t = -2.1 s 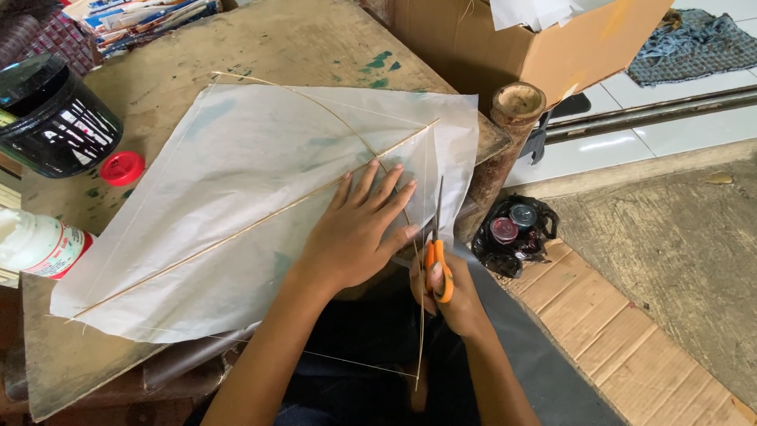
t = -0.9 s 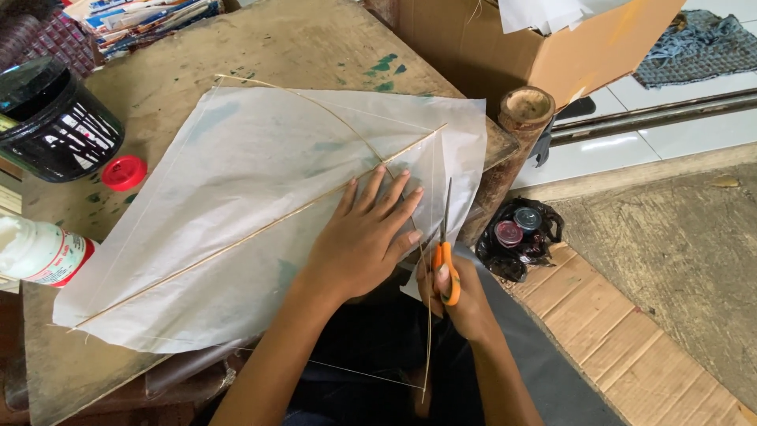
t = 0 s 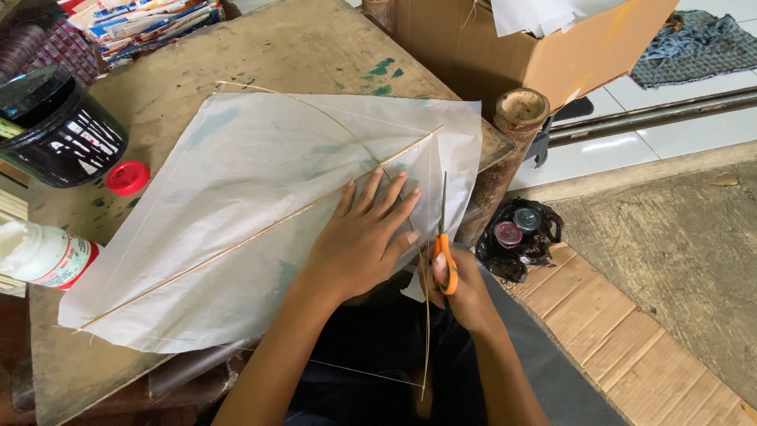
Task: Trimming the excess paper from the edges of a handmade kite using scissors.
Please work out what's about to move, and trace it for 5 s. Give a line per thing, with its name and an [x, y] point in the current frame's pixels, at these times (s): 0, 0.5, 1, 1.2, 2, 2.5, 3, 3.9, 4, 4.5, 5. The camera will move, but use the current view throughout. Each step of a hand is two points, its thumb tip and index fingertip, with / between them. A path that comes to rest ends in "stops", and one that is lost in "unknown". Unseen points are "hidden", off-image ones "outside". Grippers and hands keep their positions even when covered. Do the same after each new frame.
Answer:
orange-handled scissors: [444, 241] [445, 236] [444, 234] [444, 233] [445, 229] [447, 226] [448, 228] [448, 222] [447, 222] [448, 218] [447, 214]
right hand: [433, 253]/[432, 295] [435, 245]/[434, 289] [436, 242]/[429, 285] [432, 242]/[433, 286] [436, 239]/[429, 282] [442, 236]/[421, 260] [444, 238]/[428, 274] [442, 229]/[420, 257] [440, 229]/[419, 256] [442, 228]/[421, 252] [440, 221]/[423, 264]

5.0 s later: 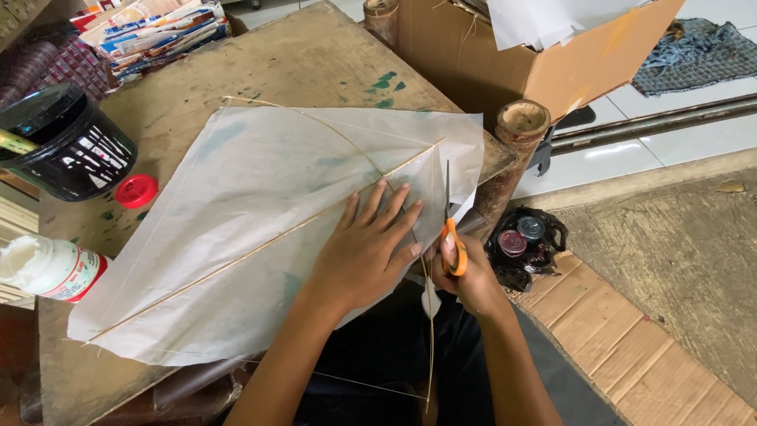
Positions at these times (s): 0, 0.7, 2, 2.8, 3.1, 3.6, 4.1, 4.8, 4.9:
left hand: [421, 245]/[421, 205] [393, 214]/[399, 174] [414, 205]/[413, 167] stops
right hand: [443, 232]/[427, 275] [446, 232]/[426, 264] [441, 239]/[426, 275] [440, 242]/[418, 268] [446, 235]/[423, 269] [442, 237]/[424, 267] [443, 233]/[425, 267] [438, 220]/[434, 263] [438, 220]/[436, 260]

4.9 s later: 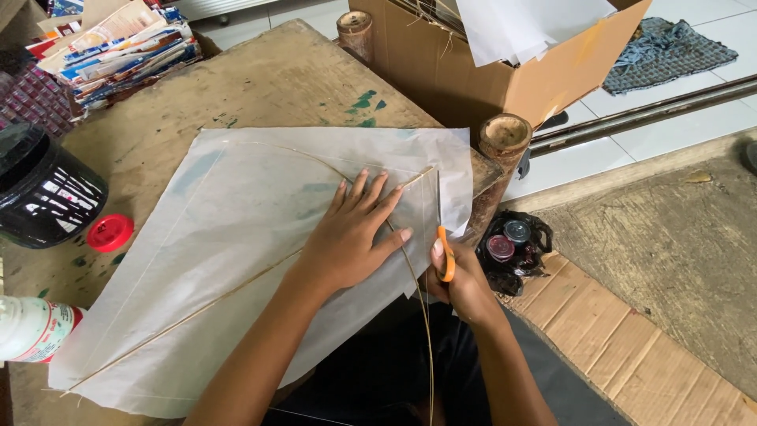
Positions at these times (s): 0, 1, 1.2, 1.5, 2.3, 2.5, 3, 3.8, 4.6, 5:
orange-handled scissors: [441, 233] [444, 238] [445, 238] [448, 240] [454, 238] [457, 237] [463, 252] [460, 243] [456, 239] [456, 238]
left hand: [407, 234]/[402, 188] [407, 237]/[403, 187] [408, 244]/[402, 195] [404, 241]/[396, 189] [397, 237]/[395, 194] [396, 236]/[397, 190] [395, 248]/[393, 205] [417, 242]/[409, 200] [432, 238]/[429, 197] [420, 228]/[427, 197]
right hand: [431, 243]/[433, 283] [437, 246]/[431, 289] [439, 247]/[424, 281] [443, 249]/[420, 275] [444, 255]/[435, 282] [451, 252]/[436, 277] [464, 263]/[440, 287] [457, 249]/[435, 274] [445, 244]/[437, 274] [444, 244]/[436, 278]

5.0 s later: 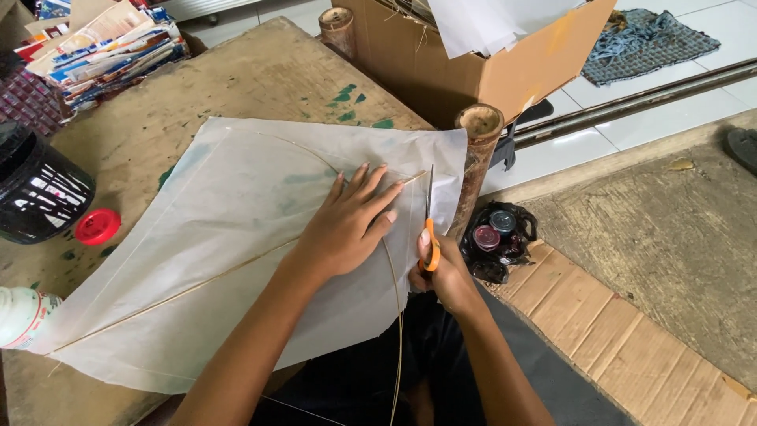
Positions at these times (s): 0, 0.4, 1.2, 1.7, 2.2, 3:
orange-handled scissors: [429, 225] [431, 223] [433, 216] [436, 212] [438, 208] [440, 202]
right hand: [418, 231]/[412, 264] [422, 227]/[424, 259] [427, 222]/[427, 255] [435, 214]/[432, 253] [438, 206]/[421, 243] [434, 196]/[430, 234]

